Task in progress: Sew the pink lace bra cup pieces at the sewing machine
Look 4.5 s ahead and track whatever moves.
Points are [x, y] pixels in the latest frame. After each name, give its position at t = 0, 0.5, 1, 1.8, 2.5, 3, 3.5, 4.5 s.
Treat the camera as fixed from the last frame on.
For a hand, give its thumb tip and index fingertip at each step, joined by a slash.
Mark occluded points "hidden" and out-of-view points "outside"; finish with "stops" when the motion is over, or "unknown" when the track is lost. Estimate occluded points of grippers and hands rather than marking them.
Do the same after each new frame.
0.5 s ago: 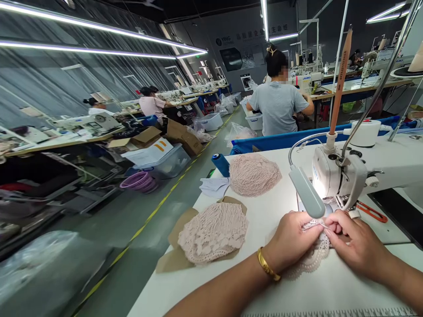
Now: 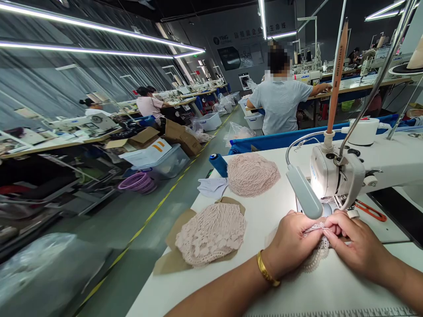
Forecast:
pink lace bra cup piece: [316, 247] [318, 247] [319, 244] [315, 243] [324, 238] [325, 244] [325, 244] [321, 266]
left hand: [319, 231]/[319, 241] [319, 230]/[325, 239] [322, 232]/[321, 240] [319, 235]/[321, 234] [321, 242]/[326, 246] [320, 242]/[330, 242] [325, 241]/[330, 247] [321, 237]/[320, 246]
right hand: [329, 229]/[328, 235] [328, 229]/[328, 233] [332, 228]/[333, 238] [335, 232]/[331, 239] [336, 243]/[331, 247] [340, 244]/[329, 248] [335, 246]/[332, 250] [328, 221]/[329, 228]

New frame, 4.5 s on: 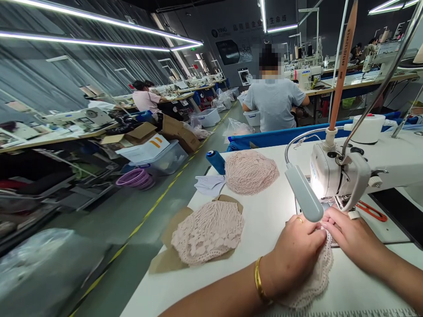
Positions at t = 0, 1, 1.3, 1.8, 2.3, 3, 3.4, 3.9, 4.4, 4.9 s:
pink lace bra cup piece: [320, 267] [318, 255] [319, 254] [320, 245] [320, 226] [319, 217] [317, 221] stops
left hand: [320, 237]/[319, 246] [322, 229]/[321, 232] [322, 229]/[321, 230] [328, 244]/[320, 233] [316, 232]/[318, 241] [311, 216]/[320, 223] [316, 220]/[321, 228] [317, 218]/[319, 227] [325, 228]/[325, 228] [325, 219]/[324, 226]
right hand: [327, 221]/[328, 227] [339, 221]/[328, 223] [338, 219]/[328, 222] [337, 220]/[325, 220] [331, 234]/[321, 230] [332, 217]/[327, 222] [337, 219]/[326, 219] [336, 220]/[321, 217] [332, 218]/[324, 221] [329, 221]/[320, 220]

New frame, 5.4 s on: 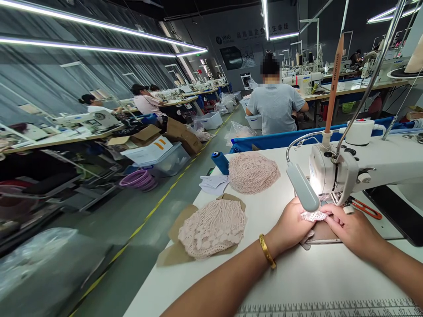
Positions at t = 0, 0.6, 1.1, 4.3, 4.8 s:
pink lace bra cup piece: [314, 216] [320, 233] [319, 228] [327, 224] [327, 222]
left hand: [322, 212]/[322, 219] [316, 237]/[323, 242] [311, 227]/[319, 230] [319, 236]/[319, 233] [321, 237]/[321, 233]
right hand: [329, 214]/[320, 215] [340, 229]/[325, 232] [339, 224]/[323, 225] [342, 231]/[328, 234] [343, 230]/[327, 232]

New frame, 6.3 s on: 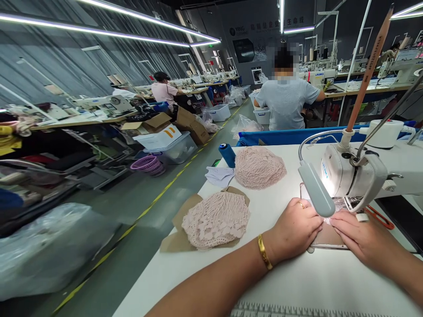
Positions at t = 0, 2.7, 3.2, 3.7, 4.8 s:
pink lace bra cup piece: [329, 217] [259, 169] stops
pink lace bra cup piece: [216, 220] [216, 222] [217, 225] [309, 289] [334, 272]
left hand: [321, 226]/[321, 227] [232, 236]/[230, 242] [244, 224]/[243, 233] [297, 243]/[288, 227] [324, 241]/[320, 243]

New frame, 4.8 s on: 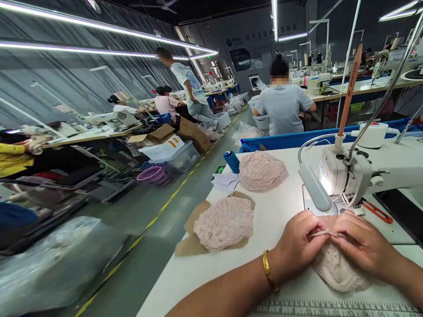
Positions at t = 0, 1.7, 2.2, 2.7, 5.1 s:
pink lace bra cup piece: [336, 262] [337, 263] [335, 258] [336, 258] [333, 217]
left hand: [327, 236]/[323, 238] [347, 270]/[342, 267] [325, 229]/[321, 226] [326, 230]/[324, 236] [323, 227]/[326, 225]

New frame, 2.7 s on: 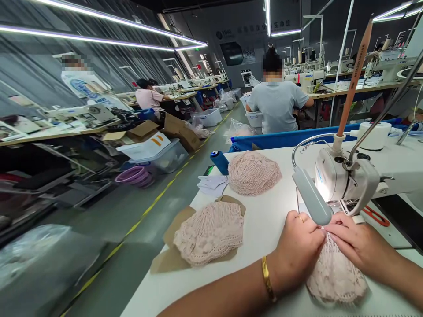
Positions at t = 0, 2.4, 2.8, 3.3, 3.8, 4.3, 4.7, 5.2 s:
pink lace bra cup piece: [334, 267] [329, 223] [329, 220] [330, 227] [330, 234] [330, 225] [326, 224] [330, 223]
left hand: [322, 236]/[320, 243] [319, 233]/[323, 232] [319, 230]/[318, 235] [332, 240]/[323, 242] [324, 254]/[327, 259] [320, 240]/[320, 246] [321, 226]/[327, 232] [331, 235]/[328, 240]

